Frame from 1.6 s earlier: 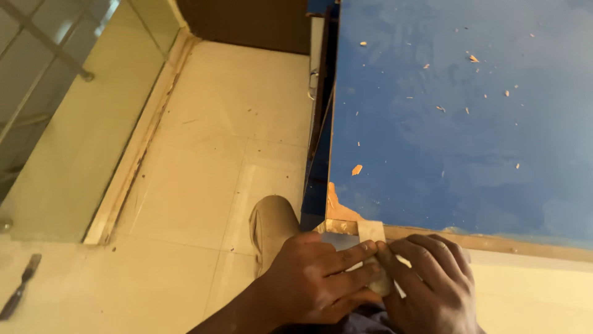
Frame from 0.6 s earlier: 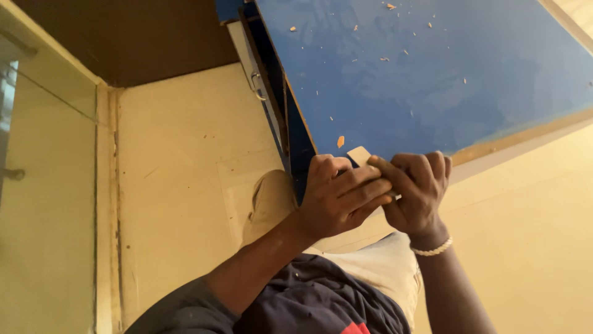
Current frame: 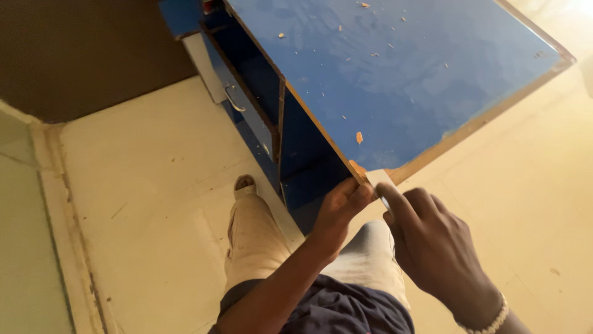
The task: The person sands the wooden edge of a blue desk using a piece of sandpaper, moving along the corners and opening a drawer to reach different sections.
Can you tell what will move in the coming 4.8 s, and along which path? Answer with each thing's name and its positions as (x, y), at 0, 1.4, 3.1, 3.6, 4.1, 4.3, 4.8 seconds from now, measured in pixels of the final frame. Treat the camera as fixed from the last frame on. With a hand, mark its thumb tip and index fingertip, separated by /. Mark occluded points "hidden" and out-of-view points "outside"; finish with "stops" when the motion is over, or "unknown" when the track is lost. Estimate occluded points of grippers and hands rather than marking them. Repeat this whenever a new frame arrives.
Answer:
small pale rectangular sanding strip: (383, 186) (385, 199) (377, 143) (364, 96) (371, 108) (374, 108) (363, 102)
blue drawer with metal handle: (243, 91) (243, 91) (243, 91) (240, 88) (230, 105) (224, 107) (242, 84)
left hand: (366, 185)/(379, 182) (377, 210)/(384, 214) (309, 165)/(325, 165) (242, 121)/(247, 105) (226, 133)/(232, 121) (221, 135)/(227, 127) (246, 108)/(251, 101)
right hand: (386, 218)/(383, 187) (394, 207)/(397, 211) (360, 136)/(368, 144) (360, 92)/(378, 98) (367, 111)/(386, 116) (370, 119)/(386, 122) (360, 106)/(374, 110)

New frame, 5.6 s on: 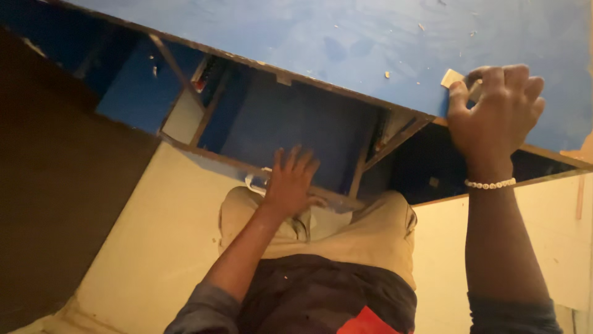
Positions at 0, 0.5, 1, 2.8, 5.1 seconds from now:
blue drawer with metal handle: (267, 169) (281, 134) (281, 133) (293, 131) hidden
left hand: (327, 202)/(317, 155) (341, 163)/(327, 134) (345, 161)/(330, 127) (343, 149)/(337, 127) unknown
right hand: (466, 96)/(477, 87) (465, 97)/(475, 85) (464, 88)/(472, 75) (395, 116)/(397, 107) unknown

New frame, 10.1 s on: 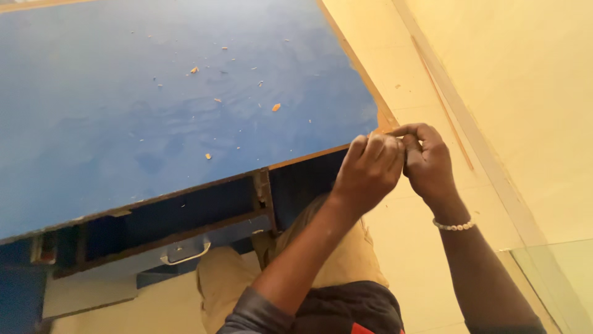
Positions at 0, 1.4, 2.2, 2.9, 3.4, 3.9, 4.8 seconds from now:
small pale rectangular sanding strip: (401, 138) (369, 130) (392, 138) (384, 132) stops
left hand: (392, 153)/(395, 139) (350, 126)/(348, 104) (359, 130)/(358, 115) (391, 155)/(387, 134) (386, 149)/(380, 133) (425, 143)/(414, 124) (411, 137)/(404, 122)
right hand: (408, 138)/(398, 135) (377, 143)/(377, 124) (391, 152)/(404, 134) (390, 149)/(377, 122) (396, 144)/(382, 135) (406, 147)/(385, 132) (400, 137)/(385, 132)

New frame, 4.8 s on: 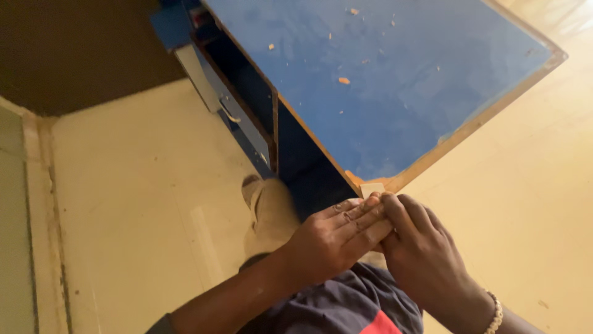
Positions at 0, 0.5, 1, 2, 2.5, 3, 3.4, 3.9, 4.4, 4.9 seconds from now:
small pale rectangular sanding strip: (373, 197) (374, 194) (377, 193) (373, 192) (374, 192) (375, 193) (376, 194) (377, 181) (377, 191) (372, 189)
left hand: (376, 230)/(387, 210) (381, 242)/(381, 208) (374, 223)/(379, 199) (374, 242)/(394, 208) (378, 225)/(394, 203) (381, 228)/(397, 207) (384, 230)/(399, 209) (382, 215)/(398, 191) (396, 237)/(396, 205) (378, 231)/(388, 205)
right hand: (384, 232)/(381, 211) (399, 239)/(387, 209) (403, 243)/(386, 201) (392, 239)/(381, 211) (393, 232)/(385, 215) (397, 232)/(393, 211) (400, 233)/(392, 212) (401, 222)/(399, 216) (405, 232)/(390, 215) (393, 234)/(379, 207)

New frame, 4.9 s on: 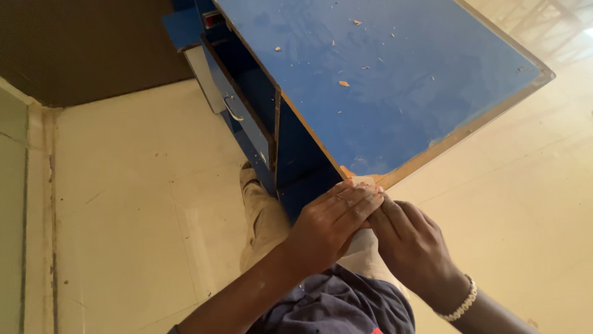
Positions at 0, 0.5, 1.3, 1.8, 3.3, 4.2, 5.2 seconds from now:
small pale rectangular sanding strip: (365, 186) (363, 177) (364, 175) (364, 177) (375, 185) (380, 188) (386, 180)
left hand: (368, 224)/(379, 199) (365, 220)/(374, 198) (366, 214)/(374, 189) (366, 217)/(371, 191) (393, 241)/(397, 207) (376, 217)/(398, 200) (386, 217)/(407, 193)
right hand: (383, 231)/(371, 204) (383, 234)/(373, 205) (384, 225)/(373, 195) (382, 227)/(372, 191) (392, 242)/(387, 232) (398, 228)/(385, 209) (402, 226)/(392, 209)

